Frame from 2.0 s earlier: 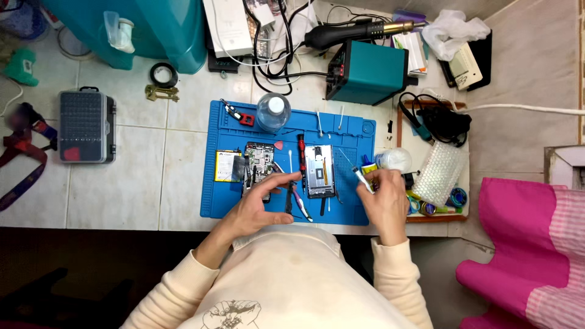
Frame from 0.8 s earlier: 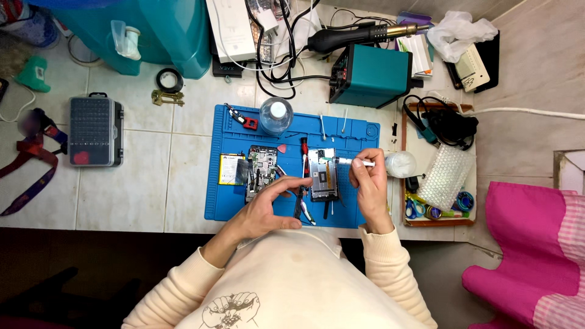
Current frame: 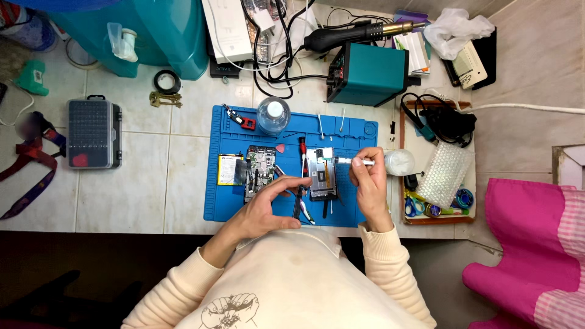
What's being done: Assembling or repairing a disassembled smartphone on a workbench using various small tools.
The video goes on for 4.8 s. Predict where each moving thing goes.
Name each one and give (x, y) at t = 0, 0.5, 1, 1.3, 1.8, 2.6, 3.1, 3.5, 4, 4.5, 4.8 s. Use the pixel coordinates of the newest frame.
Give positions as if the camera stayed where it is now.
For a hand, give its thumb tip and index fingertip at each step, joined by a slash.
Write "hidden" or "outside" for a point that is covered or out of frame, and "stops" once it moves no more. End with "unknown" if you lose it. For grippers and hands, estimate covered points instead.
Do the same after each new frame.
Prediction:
small white syringe: (355, 161) (354, 160) (355, 161) (355, 161) (355, 160) (350, 176) (349, 173) (347, 170) (344, 166) (344, 166) hidden
narrow black phone part: (298, 202) (299, 201) (299, 202) (299, 202) (300, 201) (300, 196) (301, 206) (290, 187) (293, 189) stops
white cotton swab: (303, 166) (303, 166) (304, 166) (304, 166) (304, 166) (305, 156) (313, 169) (318, 187) (308, 195) (307, 195) (311, 175)
left hand: (301, 230)/(309, 180) (302, 230)/(309, 180) (302, 231)/(309, 181) (303, 231)/(309, 181) (303, 230)/(310, 182) (306, 227)/(310, 168) (305, 236)/(315, 181) (295, 221)/(300, 159) (297, 221)/(304, 158) stops
right hand: (356, 157)/(358, 157) (356, 157)/(359, 156) (357, 158)/(360, 156) (357, 158)/(359, 157) (359, 158)/(362, 156) (340, 190)/(352, 179) (319, 163)/(316, 164) (327, 181)/(320, 183) (302, 201)/(307, 199) (305, 196)/(310, 195) (311, 179)/(314, 178)

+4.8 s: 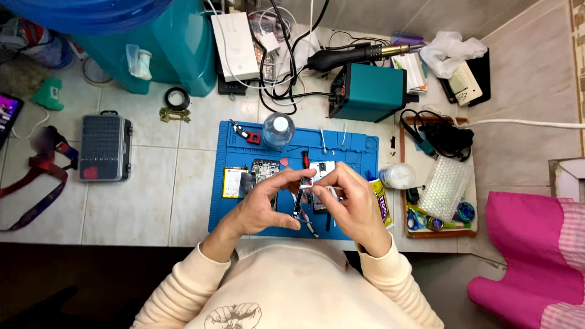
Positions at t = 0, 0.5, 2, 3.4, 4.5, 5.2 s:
narrow black phone part: (299, 201) (300, 200) (301, 197) (295, 183) (303, 195) (299, 193)
white cotton swab: (315, 186) (322, 185) (324, 181) (327, 198) (323, 197) (322, 187)
left hand: (300, 232)/(311, 172) (302, 234)/(312, 173) (303, 229)/(311, 172) (300, 214)/(297, 153) (297, 229)/(312, 168) (295, 224)/(312, 167)

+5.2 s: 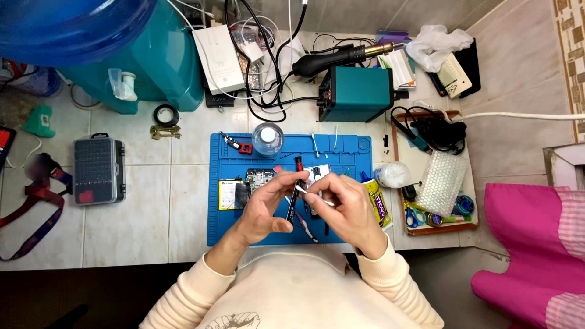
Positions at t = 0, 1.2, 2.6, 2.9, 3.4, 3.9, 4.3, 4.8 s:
narrow black phone part: (293, 201) (293, 201) (274, 199) (277, 197) (291, 204) (299, 178) (254, 180) (261, 182)
white cotton swab: (313, 196) (310, 194) hidden (291, 202) stops
pink and white toothbrush: (303, 222) (303, 222) (300, 215) (325, 191) (305, 193) (313, 183) (316, 181) (303, 213)
left hand: (291, 234)/(305, 174) (286, 233)/(303, 175) (270, 232)/(284, 172) (262, 221)/(291, 177) (283, 200)/(305, 192) (309, 207)/(291, 160) (279, 209)/(250, 161) (273, 206)/(243, 161)
right hand: (307, 195)/(310, 194) (303, 202)/(306, 202) (295, 212)/(304, 210) (324, 193)/(325, 185) (295, 205)/(298, 197) (301, 187)/(307, 195) (318, 184)/(310, 167) (300, 221)/(331, 165)

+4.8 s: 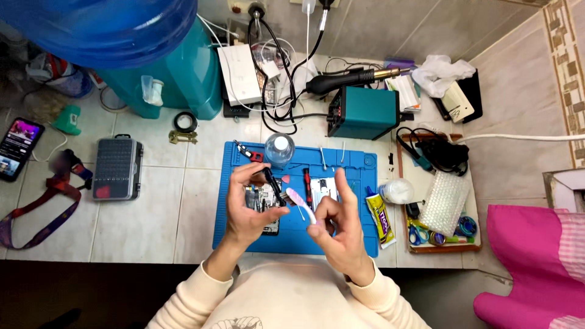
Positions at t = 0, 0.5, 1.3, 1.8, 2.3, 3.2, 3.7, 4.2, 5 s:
narrow black phone part: (274, 186) (285, 189) (296, 203) (283, 192) (301, 185) (299, 203) (305, 209) (305, 203) (303, 203)
pink and white toothbrush: (314, 218) (318, 197) (328, 195) (344, 196) (294, 221) (333, 201) (340, 202) (338, 223) (334, 220)
left hand: (285, 210)/(259, 166) (296, 213)/(270, 166) (301, 229)/(290, 178) (294, 216)/(275, 170) (311, 212)/(298, 179) (301, 231)/(297, 178) (307, 239)/(304, 182) stops
right hand: (310, 225)/(342, 174) (323, 205)/(314, 190) (332, 198)/(324, 193) (344, 198)/(346, 174) (303, 227)/(300, 188) (337, 205)/(334, 200) (347, 205)/(346, 201) (344, 221)/(343, 219) (340, 224)/(340, 222)

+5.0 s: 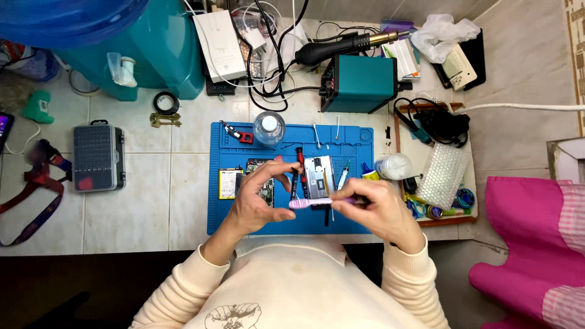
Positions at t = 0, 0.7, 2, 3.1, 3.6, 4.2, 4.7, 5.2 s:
narrow black phone part: (294, 186) (287, 183) (283, 173) (288, 173) (290, 188) (292, 184) stops
pink and white toothbrush: (327, 201) (330, 188) (305, 201) (311, 206) (319, 185) (321, 178) (324, 176) (332, 182)
left hand: (297, 222)/(296, 165) (289, 211)/(287, 159) (299, 198)/(272, 150) (298, 203)/(270, 146) (278, 215)/(288, 157) (270, 193)/(298, 156) (265, 188)/(295, 153) (282, 210)/(289, 151)
right hand: (333, 206)/(333, 203) (334, 196)/(329, 176) (308, 207)/(299, 186) (317, 213)/(307, 194) (327, 196)/(314, 180) (328, 187)/(316, 172) (334, 186)/(322, 172) (343, 188)/(333, 176)

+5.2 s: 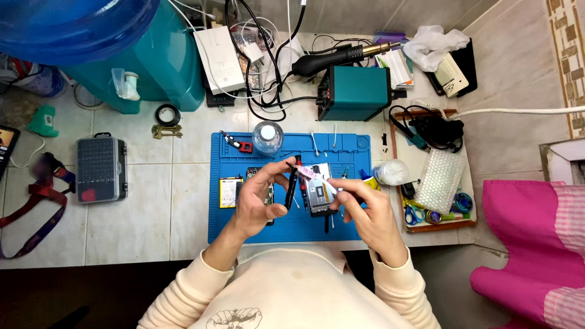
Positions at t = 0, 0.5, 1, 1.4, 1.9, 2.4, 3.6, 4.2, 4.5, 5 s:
pink and white toothbrush: (329, 186) (327, 188) (320, 210) (333, 191) (316, 205) (313, 204) (313, 199) (335, 177) (327, 190) (326, 200)
left hand: (281, 215)/(286, 158) (278, 213)/(289, 163) (286, 214)/(287, 156) (283, 214)/(280, 154) (299, 215)/(292, 158) (302, 215)/(297, 160) (302, 217)/(296, 161) (286, 216)/(277, 152) (286, 220)/(273, 151) (288, 221)/(275, 155)
right hand: (341, 193)/(331, 181) (337, 196)/(331, 187) (326, 212)/(323, 208) (340, 198)/(340, 177) (321, 216)/(324, 205) (317, 214)/(318, 204) (319, 209)/(318, 199) (346, 185)/(341, 176) (337, 193)/(330, 187) (335, 208)/(330, 203)

